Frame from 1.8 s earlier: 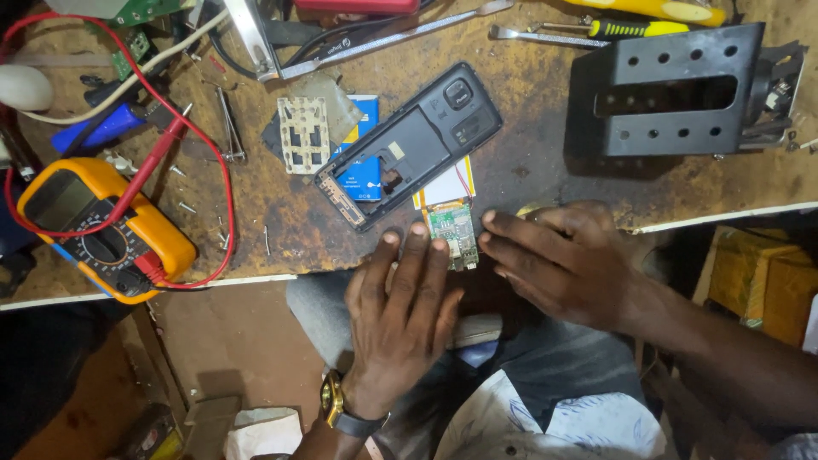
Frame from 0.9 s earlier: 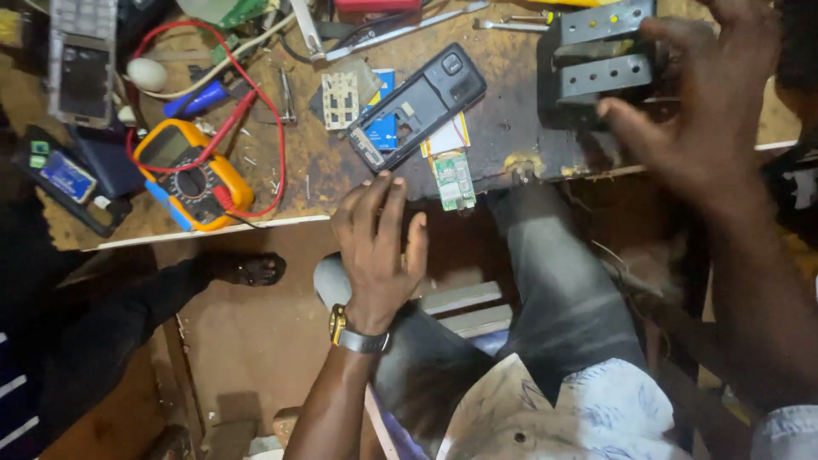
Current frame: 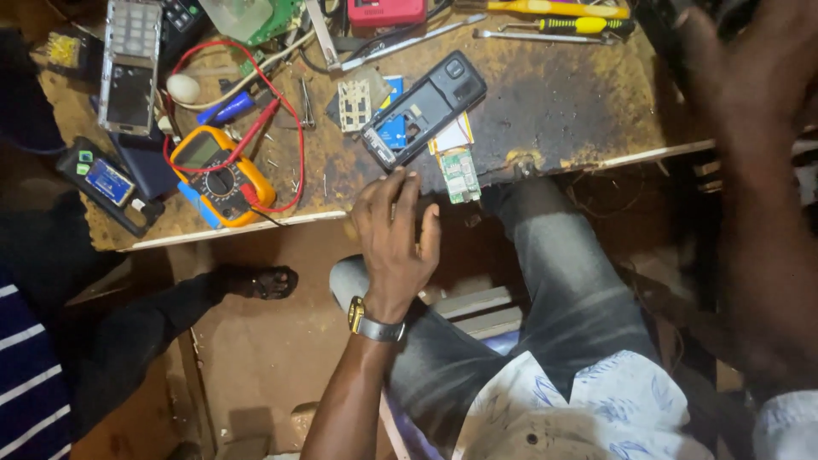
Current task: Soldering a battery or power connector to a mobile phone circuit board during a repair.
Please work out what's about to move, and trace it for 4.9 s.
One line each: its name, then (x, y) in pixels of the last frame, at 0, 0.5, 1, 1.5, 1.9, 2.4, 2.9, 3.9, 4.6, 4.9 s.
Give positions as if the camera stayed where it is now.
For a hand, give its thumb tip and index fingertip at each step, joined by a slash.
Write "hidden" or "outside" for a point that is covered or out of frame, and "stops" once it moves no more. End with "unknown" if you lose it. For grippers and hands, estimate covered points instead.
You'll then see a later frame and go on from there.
dark phone back housing: (424, 110) (424, 106) (425, 106) (437, 119) (439, 124) (436, 118) (421, 105) stops
green phone circuit board with attached screen: (456, 160) (449, 161) (454, 159) (468, 165) (482, 153) (496, 130) (494, 132) (492, 127) stops
left hand: (430, 205)/(415, 176) (400, 182)/(388, 148) (409, 178)/(393, 143) (418, 196)/(416, 166) (427, 209)/(421, 172) (443, 218)/(425, 179) (416, 202)/(387, 164) (440, 204)/(439, 181) (557, 210)/(541, 170) (577, 214)/(562, 171)
right hand: (685, 11)/outside (422, 206)/(458, 154) (439, 198)/(472, 162) (465, 204)/(482, 152) (508, 188)/(499, 136) (540, 147)/(506, 110) (542, 141)/(511, 115) (553, 119)/(528, 98) outside outside

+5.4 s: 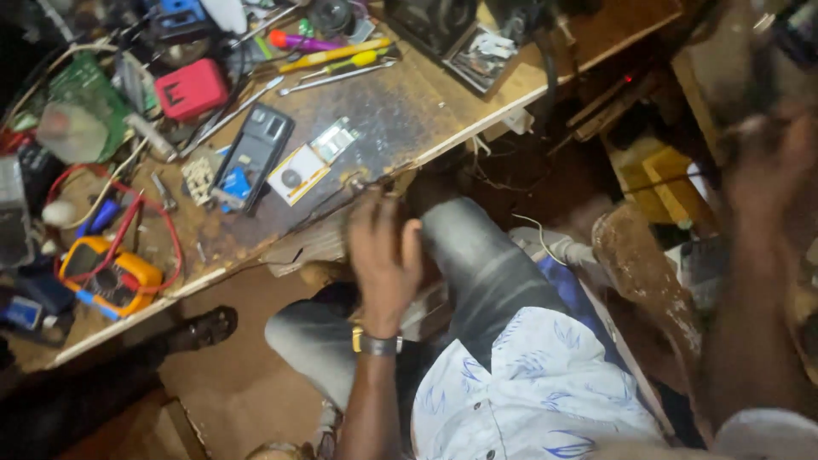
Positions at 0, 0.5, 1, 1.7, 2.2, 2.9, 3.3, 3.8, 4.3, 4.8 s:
soldering iron: hidden (354, 214) (415, 234) (389, 247) (375, 233) (381, 232) stops
left hand: (414, 223)/(396, 195) (385, 229)/(394, 212) (429, 249)/(434, 257) (394, 262)/(413, 250) (380, 248)/(394, 238) (388, 244)/(392, 236) (396, 240)/(390, 241) (408, 235)/(394, 242) (408, 234)/(396, 243) (406, 238)/(400, 239)
right hand: (746, 122)/(765, 118) (412, 257)/(403, 228) (732, 150)/(760, 136) (664, 124)/(661, 123) (337, 167)/(329, 163) (347, 183)/(351, 177) (341, 183)/(346, 178) (342, 185)/(349, 179) (337, 184)/(344, 179) (334, 183)/(346, 178)

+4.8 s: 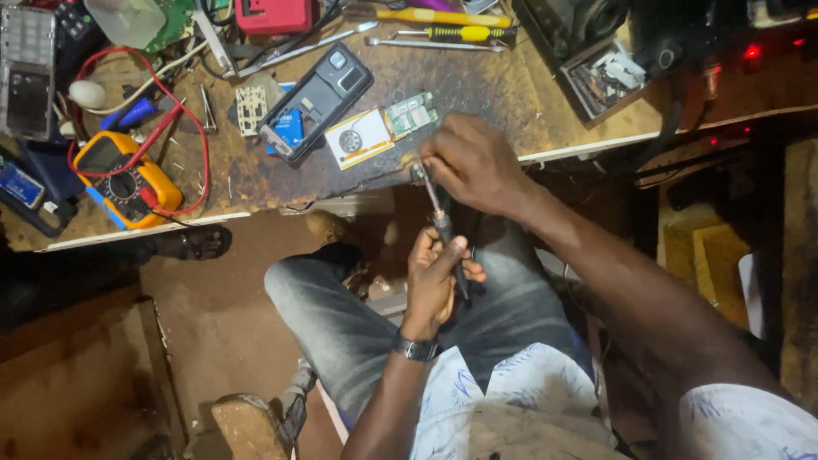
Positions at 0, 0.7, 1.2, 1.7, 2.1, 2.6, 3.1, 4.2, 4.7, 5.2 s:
soldering iron: (444, 226) (443, 225) (442, 227) (444, 228) (443, 229) (442, 227) (442, 227) (468, 255) (482, 231) (458, 132)
left hand: (462, 241)/(453, 238) (451, 241)/(460, 240) (444, 240)/(456, 240) (437, 243)/(459, 246) (437, 239)/(460, 247) (439, 241)/(460, 246) (440, 240)/(459, 243) (480, 276)/(479, 260) (503, 244)/(493, 227) (338, 172)/(329, 156)
right hand: (423, 164)/(435, 162) (425, 162)/(433, 158) (427, 165)/(438, 161) (427, 164)/(437, 161) (428, 165)/(437, 161) (425, 164)/(436, 162) (431, 157)/(441, 155) outside (511, 306)/(527, 225) (468, 180)/(471, 142)

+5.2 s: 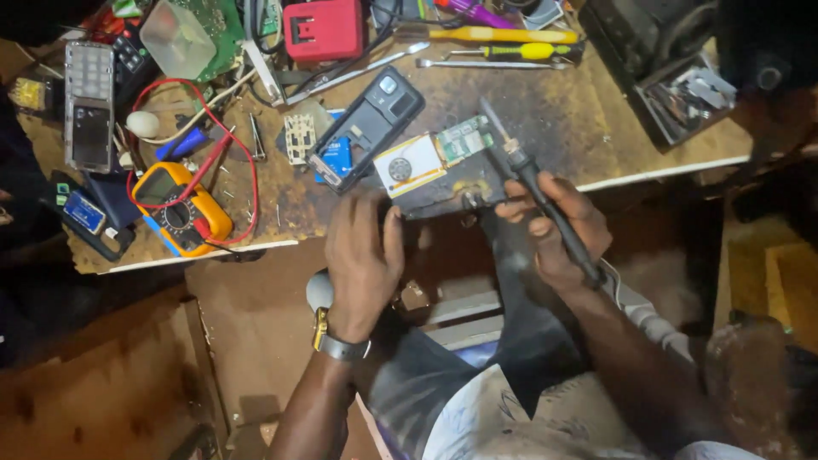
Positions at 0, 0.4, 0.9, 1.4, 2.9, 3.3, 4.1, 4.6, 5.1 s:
soldering iron: (524, 169) (497, 144) (500, 146) (508, 213) (481, 161) (444, 154) (471, 139) (474, 144) (500, 205)
left hand: (394, 208)/(385, 191) (410, 195)/(406, 154) (416, 198)/(411, 148) (434, 188)/(406, 147) (407, 199)/(397, 205) (419, 198)/(409, 203) (415, 196)/(397, 154) (419, 199)/(403, 150) (419, 199)/(412, 142)
right hand: (535, 221)/(538, 178) (492, 187)/(500, 158) (499, 192)/(503, 164) (518, 248)/(532, 215) (471, 198)/(470, 178) (432, 201)/(432, 180) (450, 182)/(458, 154) (453, 185)/(460, 158) (501, 250)/(512, 208)

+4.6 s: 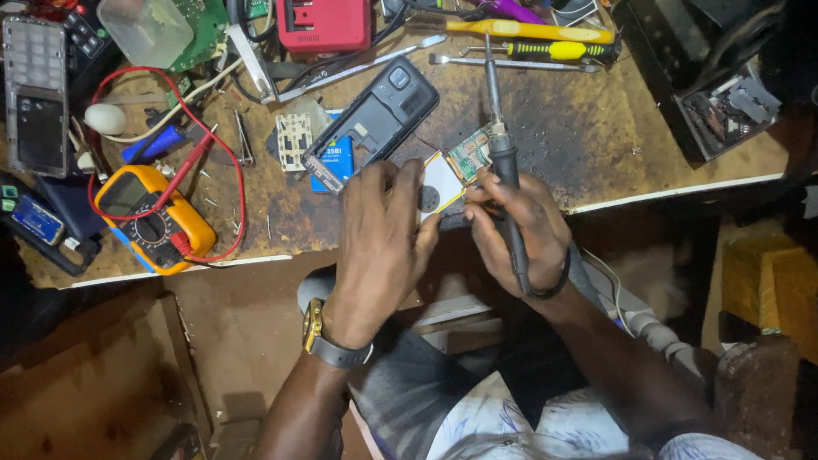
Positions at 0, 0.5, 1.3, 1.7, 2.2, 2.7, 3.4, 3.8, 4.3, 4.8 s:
soldering iron: (505, 161) (524, 225) (512, 238) stops
left hand: (435, 217)/(420, 163) (435, 218)/(431, 155) stops
right hand: (476, 206)/(489, 178) (524, 275)/(537, 228) (519, 269)/(518, 255) (517, 272)/(523, 254) (517, 261)/(516, 256) (514, 265)/(514, 256) (518, 263)/(511, 261) (516, 263)/(511, 260) (514, 261)/(511, 259) (517, 259)/(517, 253)

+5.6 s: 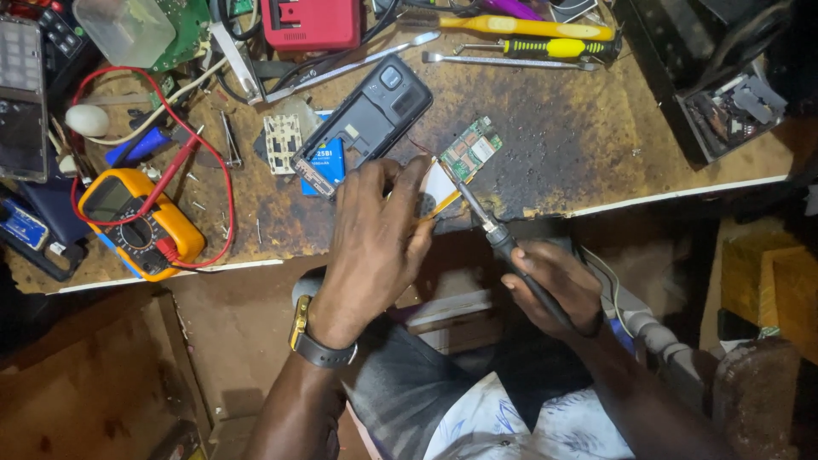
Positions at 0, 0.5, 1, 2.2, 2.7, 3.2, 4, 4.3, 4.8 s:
soldering iron: (501, 239) (501, 239) (501, 239) (503, 243) (507, 248) stops
left hand: (427, 222)/(427, 159) (429, 226)/(428, 157) (448, 208)/(425, 169) (439, 189)/(433, 169) (442, 188)/(434, 170) (441, 188)/(434, 170) (442, 187)/(434, 169) (437, 186)/(440, 157) (435, 184)/(451, 171)
right hand: (508, 265)/(511, 262) (510, 267)/(510, 263) (509, 280)/(518, 257) (508, 280)/(520, 260) (509, 282)/(521, 263) (516, 283)/(527, 274) (516, 284)/(529, 267) (517, 277)/(525, 273) (518, 278)/(525, 281)

